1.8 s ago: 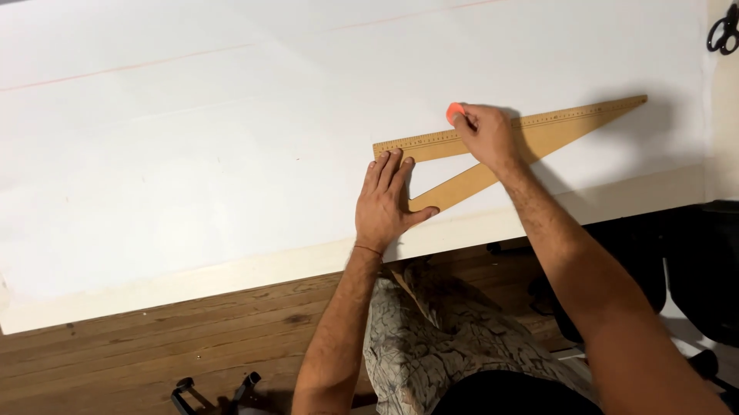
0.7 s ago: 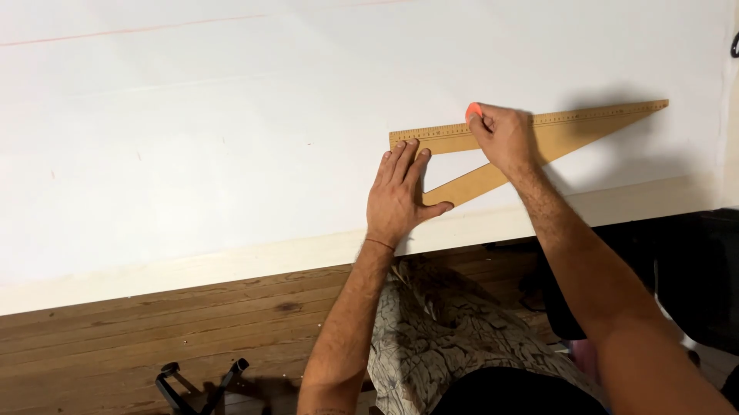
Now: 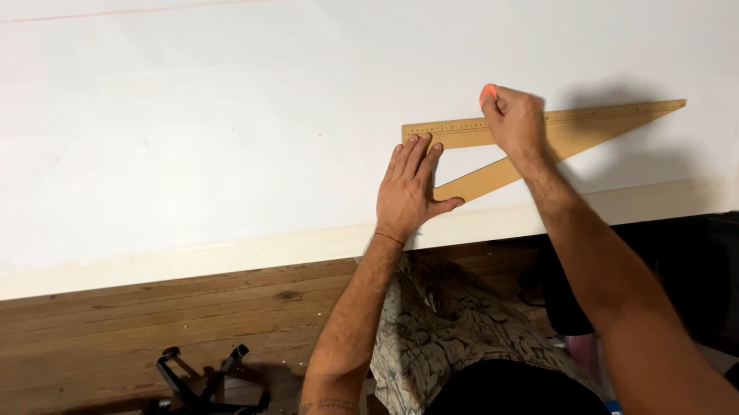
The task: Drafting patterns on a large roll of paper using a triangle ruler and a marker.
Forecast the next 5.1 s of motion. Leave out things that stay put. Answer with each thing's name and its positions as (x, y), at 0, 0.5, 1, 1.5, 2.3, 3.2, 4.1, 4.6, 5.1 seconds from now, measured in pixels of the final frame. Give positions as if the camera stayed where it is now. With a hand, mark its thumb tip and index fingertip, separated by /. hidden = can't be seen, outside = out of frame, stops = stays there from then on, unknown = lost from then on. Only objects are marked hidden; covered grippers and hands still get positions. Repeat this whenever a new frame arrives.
wooden triangle ruler: (508, 144) (513, 143) (579, 141) (611, 130) (614, 131) (597, 127) (595, 125) (616, 122) (670, 121)
orange tailor's chalk: (488, 93) (499, 101) (592, 147) (619, 132) (625, 132) (578, 92) (572, 81) (631, 109) (681, 126)
left hand: (468, 204)/(441, 146) (471, 205)/(443, 146) (522, 202)/(495, 145) (554, 190)/(534, 131) (552, 189)/(534, 131) (551, 185)/(532, 127) (547, 186)/(528, 124) (552, 186)/(535, 125) (614, 181)/(597, 122)
right hand: (488, 98)/(497, 120) (506, 102)/(509, 112) (589, 145)/(588, 129) (622, 133)/(619, 122) (628, 134)/(623, 122) (577, 95)/(578, 96) (572, 81)/(577, 97) (620, 110)/(619, 108) (680, 125)/(677, 115)

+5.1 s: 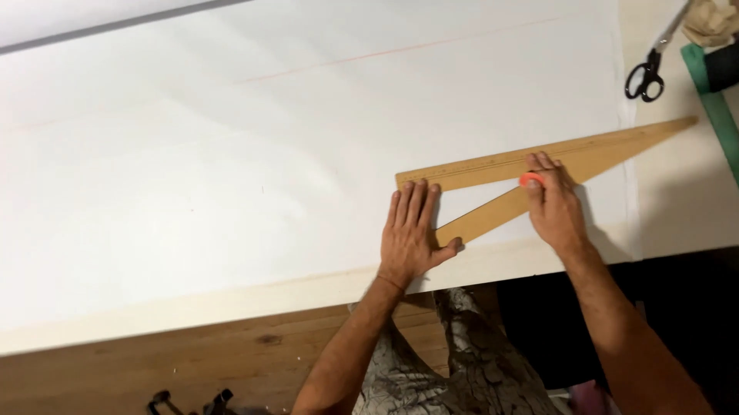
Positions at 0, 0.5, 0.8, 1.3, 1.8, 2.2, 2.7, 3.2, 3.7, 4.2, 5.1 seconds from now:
wooden triangle ruler: (512, 178) (533, 168) (539, 166) (533, 163) (518, 166) (514, 166) (512, 168) (511, 169) (531, 172) (611, 151) (616, 150)
orange tailor's chalk: (532, 180) (554, 172) (558, 169) (549, 150) (502, 130) (500, 133) (499, 133) (496, 123) (539, 172) (614, 155) (619, 157)
left hand: (464, 240)/(436, 184) (482, 227)/(455, 175) (483, 226)/(454, 173) (479, 224)/(452, 171) (485, 234)/(452, 172) (486, 238)/(452, 172) (486, 239)/(450, 174) (486, 240)/(451, 175) (501, 237)/(465, 174) (568, 220)/(536, 160) (571, 219)/(539, 158)
right hand: (529, 179)/(530, 169) (557, 173)/(554, 151) (558, 169)/(554, 149) (545, 151)/(547, 148) (503, 135)/(505, 142) (500, 136)/(505, 148) (496, 132)/(507, 150) (493, 126)/(505, 144) (538, 168)/(532, 160) (611, 154)/(606, 142) (619, 153)/(613, 146)

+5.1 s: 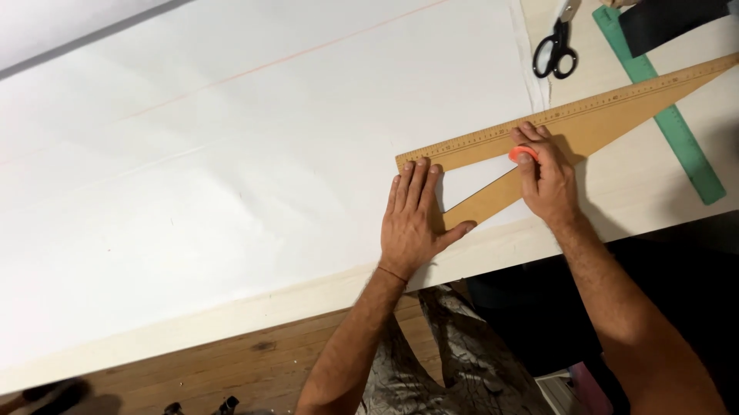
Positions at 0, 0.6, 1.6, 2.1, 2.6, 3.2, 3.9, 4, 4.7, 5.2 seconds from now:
wooden triangle ruler: (515, 149) (514, 150) (497, 154) (497, 158) (473, 174) (218, 321) (61, 347) (45, 350) outside outside
orange tailor's chalk: (522, 154) (522, 145) (480, 106) (486, 116) (501, 133) (259, 315) (93, 348) (66, 358) outside outside
left hand: (478, 227)/(436, 165) (480, 226)/(436, 165) (471, 226)/(431, 166) (472, 227)/(432, 168) (440, 252)/(400, 193) (148, 364)/(96, 357) outside outside outside outside
right hand: (519, 151)/(517, 142) (516, 144)/(517, 139) (474, 107)/(484, 126) (476, 113)/(487, 128) (497, 130)/(504, 126) (255, 317)/(250, 291) (79, 354)/(91, 333) (57, 362)/(62, 338) outside outside

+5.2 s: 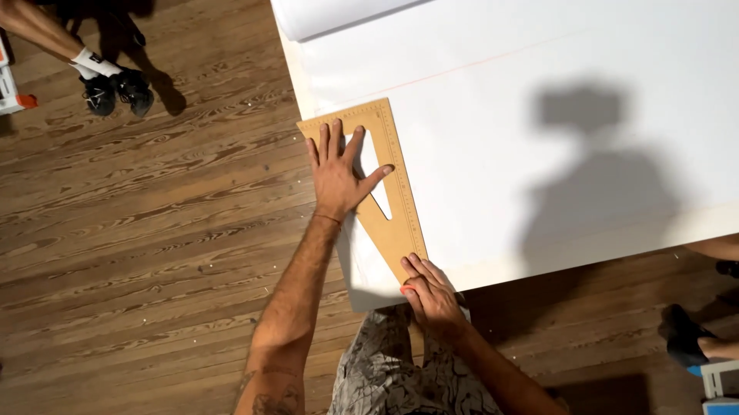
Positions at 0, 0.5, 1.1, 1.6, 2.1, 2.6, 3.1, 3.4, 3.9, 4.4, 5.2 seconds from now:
orange tailor's chalk: (409, 289) (421, 279) (427, 275) (430, 276) (443, 279) (481, 245) (479, 228) (478, 234) (478, 239) (441, 114) (410, 90)
right hand: (403, 290)/(406, 289) (418, 277)/(416, 278) (427, 273)/(420, 272) (433, 274)/(420, 270) (452, 274)/(441, 279) (488, 239)/(473, 241) (480, 225)/(477, 229) (483, 231)/(478, 239) (478, 234)/(476, 239) (438, 116)/(437, 110) (411, 89)/(410, 76)

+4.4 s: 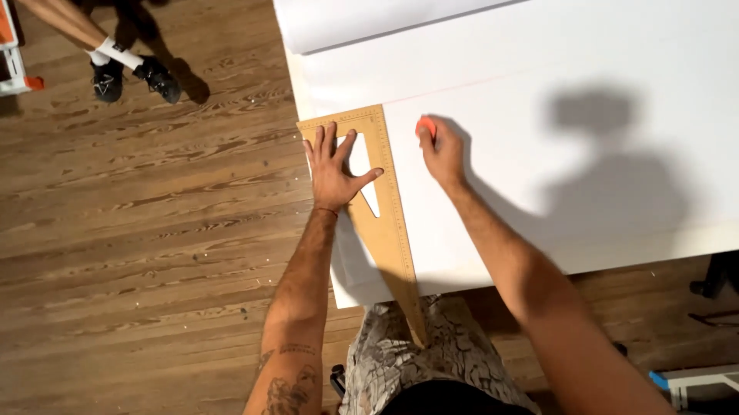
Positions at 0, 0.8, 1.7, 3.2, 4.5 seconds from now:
wooden triangle ruler: (372, 210) (370, 207) (370, 206) (370, 207) (388, 213)
orange tailor's chalk: (426, 126) (399, 101) (389, 98) (417, 238) (453, 303)
left hand: (384, 174)/(355, 131) (383, 174)/(355, 132) (382, 173)/(353, 131) (385, 172)/(354, 128) (386, 188)/(310, 183)
right hand: (423, 128)/(423, 122) (400, 101)/(400, 88) (390, 101)/(389, 86) (417, 243)/(417, 233) (453, 303)/(451, 306)

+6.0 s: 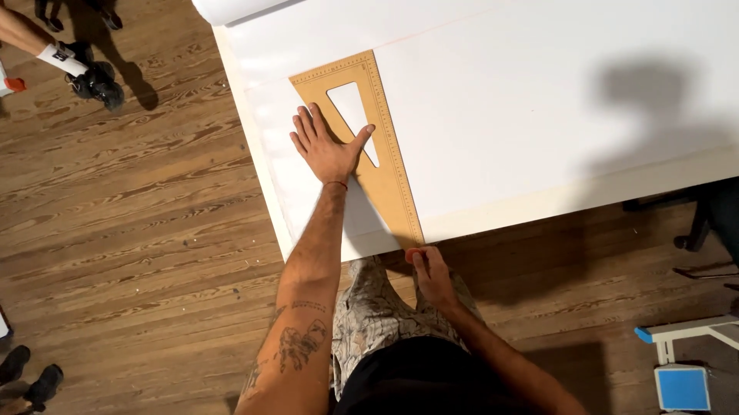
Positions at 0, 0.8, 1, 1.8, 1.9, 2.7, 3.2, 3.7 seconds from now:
orange tailor's chalk: (415, 255) (422, 274) (408, 279) (418, 275) (418, 276) (479, 196) (386, 42) (378, 50)
left hand: (375, 128)/(313, 104) (367, 125)/(310, 105) (361, 121)/(311, 105) (367, 124)/(315, 103) stops
right hand: (414, 255)/(413, 255) (420, 269)/(422, 272) (408, 273)/(410, 278) (419, 270)/(422, 274) (419, 269)/(420, 274) (480, 196)/(481, 196) (389, 43)/(388, 28) (376, 54)/(377, 43)

